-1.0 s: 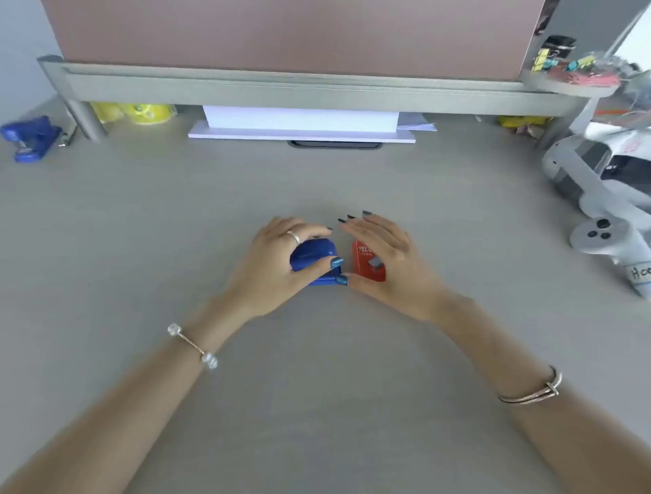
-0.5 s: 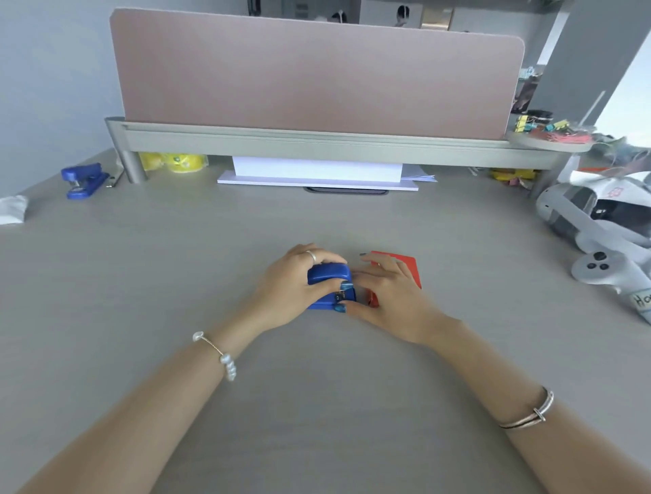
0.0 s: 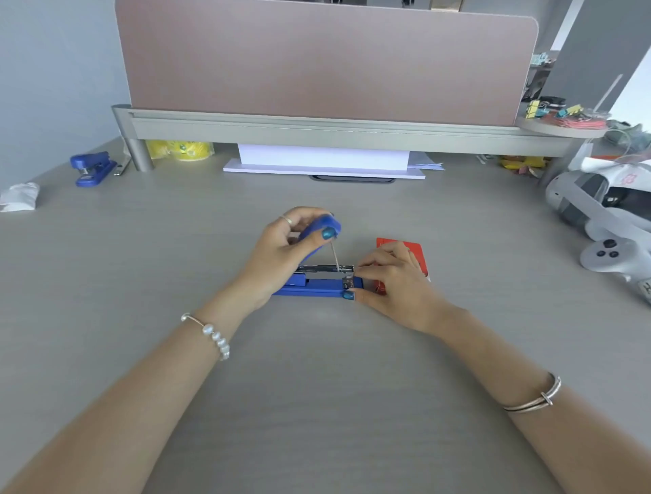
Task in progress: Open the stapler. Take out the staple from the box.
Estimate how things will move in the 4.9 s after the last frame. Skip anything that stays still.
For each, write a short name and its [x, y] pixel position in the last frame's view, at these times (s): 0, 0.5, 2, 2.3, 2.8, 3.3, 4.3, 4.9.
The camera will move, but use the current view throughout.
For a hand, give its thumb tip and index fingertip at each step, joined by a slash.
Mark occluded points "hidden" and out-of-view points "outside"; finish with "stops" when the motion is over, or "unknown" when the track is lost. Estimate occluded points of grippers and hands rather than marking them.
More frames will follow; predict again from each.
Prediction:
blue stapler: [315, 275] [285, 274] [279, 266] stops
red staple box: [405, 260] [405, 260] [363, 251] [354, 245] [359, 251] [359, 250] [364, 270] [414, 250]
silver strip of staples: hidden hidden hidden hidden hidden [425, 216] [407, 264] [429, 237]
left hand: [332, 225]/[334, 213] [224, 240]/[236, 212] [399, 284]/[371, 225] [381, 275]/[362, 218] [383, 279]/[362, 223] [383, 285]/[358, 221] [400, 303]/[363, 243] [446, 278]/[418, 221]
right hand: [351, 291]/[352, 281] [349, 291]/[353, 283] [368, 249]/[366, 243] [372, 262]/[381, 229] [376, 256]/[366, 242] [427, 209]/[431, 199] [377, 261]/[357, 249] [429, 220]/[409, 212]

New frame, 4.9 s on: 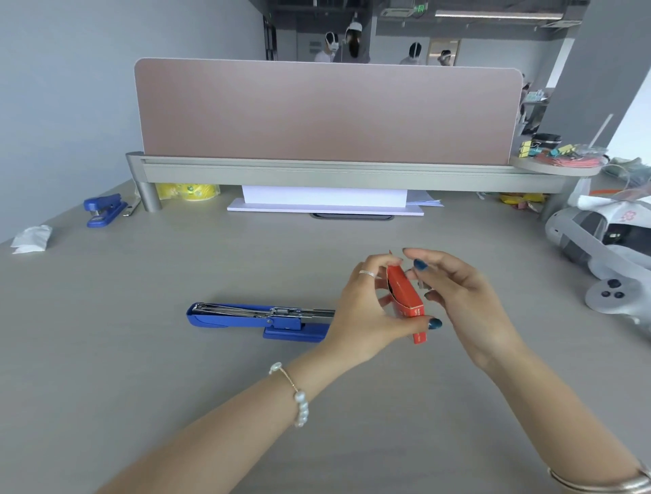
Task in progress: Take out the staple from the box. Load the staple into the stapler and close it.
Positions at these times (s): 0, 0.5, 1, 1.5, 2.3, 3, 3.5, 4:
blue stapler: [275, 320] [275, 320] [275, 320] [270, 324] [270, 326] [260, 327] [315, 328] [319, 329]
red staple box: [405, 295] [421, 327] stops
silver strip of staples: [420, 282] [415, 290] [358, 303] [304, 316] [309, 313] [326, 314] hidden hidden
left hand: [439, 324]/[408, 266] [433, 361]/[411, 294] [404, 330]/[391, 273] [246, 331]/[256, 295] [246, 328]/[251, 305] [247, 281]/[233, 246] [331, 309]/[336, 300] [323, 319]/[336, 298]
right hand: [419, 265]/[399, 257] [411, 274]/[412, 273] [410, 280]/[402, 266] [327, 318]/[318, 314] [332, 319]/[321, 319] [335, 342]/[331, 303] [335, 338]/[335, 305] [336, 335]/[338, 284]

